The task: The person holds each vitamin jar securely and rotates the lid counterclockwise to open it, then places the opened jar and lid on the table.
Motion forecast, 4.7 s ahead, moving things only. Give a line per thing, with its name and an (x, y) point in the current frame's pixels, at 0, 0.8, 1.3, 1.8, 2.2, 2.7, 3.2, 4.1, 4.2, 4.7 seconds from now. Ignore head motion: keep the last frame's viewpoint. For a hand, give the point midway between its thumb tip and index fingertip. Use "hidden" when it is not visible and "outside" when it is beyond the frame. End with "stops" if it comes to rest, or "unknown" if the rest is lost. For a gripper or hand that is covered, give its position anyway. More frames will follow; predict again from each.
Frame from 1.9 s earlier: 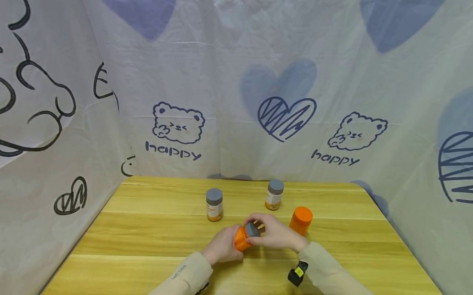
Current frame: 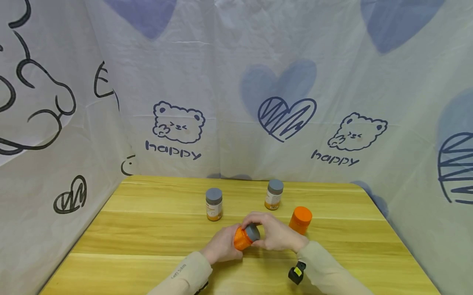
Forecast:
right hand: (244, 232) (241, 223) (243, 217) (243, 220) (243, 222) (243, 223) stops

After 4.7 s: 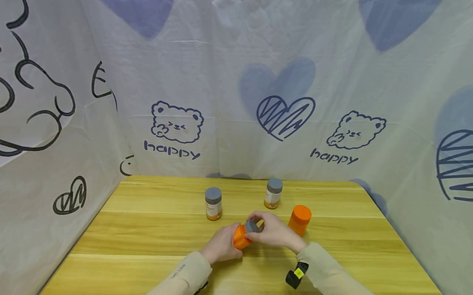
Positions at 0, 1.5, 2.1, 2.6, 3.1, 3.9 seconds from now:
orange vitamin jar: (241, 238) (242, 236) (235, 233) (219, 225) (196, 216) (177, 201)
gray lid with orange inner rim: (252, 228) (257, 225) (255, 223) (245, 224) (233, 221) (213, 211)
left hand: (241, 240) (241, 240) (235, 237) (224, 229) (205, 213) (185, 195)
right hand: (244, 225) (250, 222) (249, 219) (241, 218) (228, 215) (210, 206)

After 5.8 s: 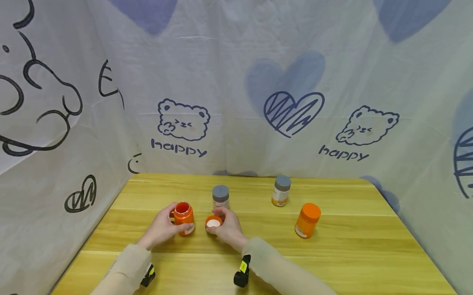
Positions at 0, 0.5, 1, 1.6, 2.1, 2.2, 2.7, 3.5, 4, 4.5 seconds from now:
left hand: (191, 212) (192, 212) (193, 211) (191, 217) (192, 219) (192, 219) (188, 220) (187, 220) (183, 205) (190, 182)
right hand: (209, 217) (212, 213) (216, 215) (220, 216) (221, 220) (221, 220) (220, 220) (221, 218) (227, 208) (240, 201)

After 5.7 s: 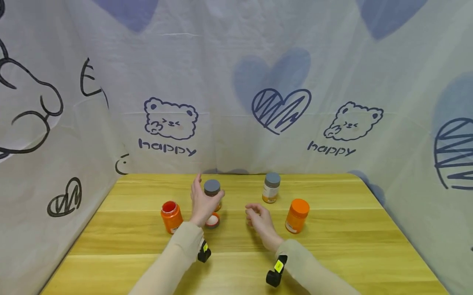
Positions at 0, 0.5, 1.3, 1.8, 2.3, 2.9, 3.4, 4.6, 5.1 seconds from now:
white-labeled vitamin jar with gray lid: (213, 193) (213, 193) (212, 195) (213, 194) (212, 193) (226, 181) (234, 203) (242, 225) (244, 223)
left hand: (212, 180) (214, 183) (216, 192) (217, 193) (218, 191) (232, 184) (237, 205) (238, 224) (238, 221)
right hand: (245, 205) (245, 205) (247, 206) (247, 207) (247, 206) (253, 198) (254, 200) (244, 204) (244, 206)

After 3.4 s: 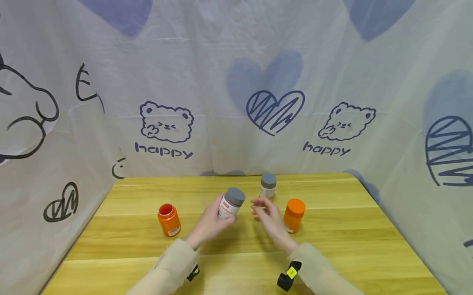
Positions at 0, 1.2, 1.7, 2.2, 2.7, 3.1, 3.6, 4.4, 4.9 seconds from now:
white-labeled vitamin jar with gray lid: (231, 204) (238, 226) (240, 224) (241, 224) (243, 225) (243, 227) stops
left hand: (234, 206) (234, 225) (235, 222) (237, 222) (240, 225) (241, 226) (242, 228) stops
right hand: (251, 201) (240, 205) (241, 207) (244, 210) (246, 211) (246, 212) (242, 215) stops

